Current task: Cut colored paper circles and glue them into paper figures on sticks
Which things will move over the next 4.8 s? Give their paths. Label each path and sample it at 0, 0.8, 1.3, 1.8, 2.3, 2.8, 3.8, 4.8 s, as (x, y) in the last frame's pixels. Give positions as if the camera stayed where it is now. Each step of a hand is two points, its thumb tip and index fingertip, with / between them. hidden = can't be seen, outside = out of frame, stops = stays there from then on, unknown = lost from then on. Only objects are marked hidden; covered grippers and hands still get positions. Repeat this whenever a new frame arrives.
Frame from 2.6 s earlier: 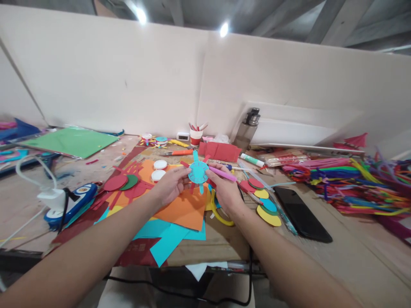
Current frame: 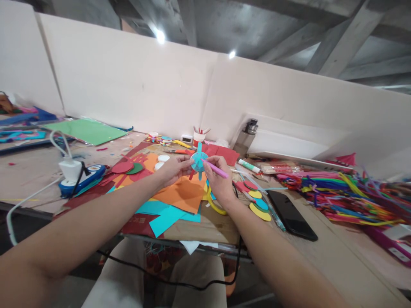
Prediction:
right hand: (205, 163)/(207, 163) (209, 160)/(211, 162) (210, 159)/(211, 162) (212, 158)/(213, 161) (210, 159)/(211, 162) (205, 162)/(209, 163) (205, 164)/(206, 164) (203, 164)/(203, 166)

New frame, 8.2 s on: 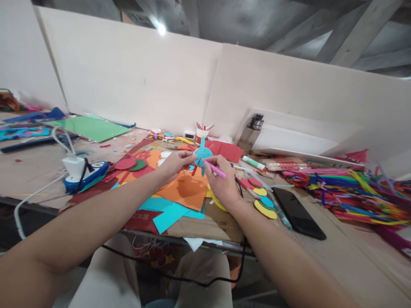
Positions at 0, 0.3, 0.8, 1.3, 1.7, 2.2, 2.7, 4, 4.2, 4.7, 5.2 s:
turquoise round paper figure with strips: (203, 157) (202, 156) (202, 156) (201, 155) (203, 156) (196, 148) (202, 156) (193, 144) (194, 145) (202, 153) (203, 155)
pink pen: (215, 169) (218, 168) (220, 167) (220, 167) (215, 169) (230, 162) (223, 165) (198, 186) stops
left hand: (199, 157)/(196, 159) (198, 155)/(195, 158) (198, 155)/(195, 158) (197, 154)/(195, 156) (199, 156)/(196, 158) (191, 148)/(191, 150) (196, 152)/(195, 157) (186, 144)/(184, 147) (187, 145)/(185, 147) (195, 151)/(192, 155) (197, 153)/(194, 158)
right hand: (205, 162)/(206, 164) (207, 161)/(208, 163) (209, 159)/(209, 161) (209, 159)/(210, 161) (205, 162)/(205, 165) (223, 152)/(219, 150) (207, 158)/(207, 161) (185, 198)/(192, 181) (188, 191)/(193, 178) (210, 155)/(208, 159) (209, 158)/(208, 161)

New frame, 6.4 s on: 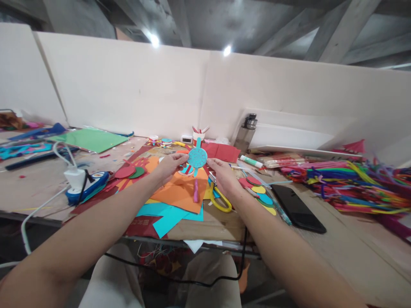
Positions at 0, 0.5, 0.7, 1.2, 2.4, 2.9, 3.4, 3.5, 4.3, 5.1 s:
turquoise round paper figure with strips: (198, 157) (199, 158) (199, 158) (185, 142) (169, 133) (169, 135) stops
left hand: (191, 156)/(190, 160) (192, 156)/(192, 161) (192, 157)/(192, 161) (178, 142)/(178, 146) (165, 134)/(164, 135) unknown
right hand: (205, 158)/(204, 161) (205, 159)/(204, 163) (205, 158)/(205, 162) (204, 161)/(203, 162) (200, 172)/(198, 172) (200, 174)/(197, 173) stops

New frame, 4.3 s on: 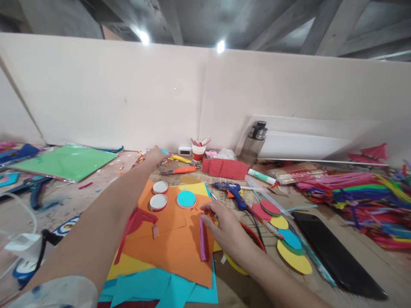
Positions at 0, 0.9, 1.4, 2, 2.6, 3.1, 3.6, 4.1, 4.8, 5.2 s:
turquoise disc with white rim: (186, 198) (186, 198) (186, 198) (186, 198) (186, 199) (199, 201) (197, 201) (188, 190) (179, 181) (188, 190)
turquoise disc with red backing: hidden hidden hidden hidden hidden (208, 206) (204, 204) (208, 203) (190, 209) (188, 212)
right hand: (204, 215)/(201, 214) (203, 217)/(200, 215) (204, 214)/(201, 212) (219, 194)/(216, 193) (211, 201)/(209, 201) (199, 211)/(202, 188) (203, 209)/(201, 194) (207, 201)/(205, 195) (192, 216)/(192, 200) (200, 201)/(202, 188)

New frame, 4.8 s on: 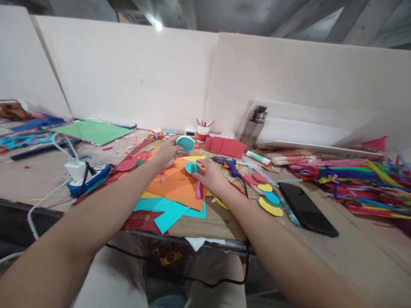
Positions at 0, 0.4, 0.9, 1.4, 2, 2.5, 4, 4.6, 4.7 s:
turquoise disc with white rim: (185, 144) (192, 151) (200, 154) (194, 149) (182, 139) (182, 138) (199, 159) (186, 145) (186, 145)
wide turquoise paper strip: (169, 218) (169, 218) (169, 218) (169, 218) (168, 217) (168, 203) hidden hidden hidden
left hand: (188, 147)/(190, 137) (196, 153)/(197, 149) (202, 152)/(200, 152) (195, 147)/(194, 147) (181, 136)/(180, 137) (181, 135)/(180, 136) (198, 149)/(199, 156) (185, 134)/(187, 139) (184, 134)/(186, 139)
right hand: (194, 173)/(194, 163) (201, 158)/(203, 150) (209, 155)/(210, 150) (206, 157)/(206, 152) (176, 221)/(172, 212) (169, 204)/(173, 204) (205, 161)/(205, 166) (217, 167)/(222, 171) (218, 177)/(224, 178)

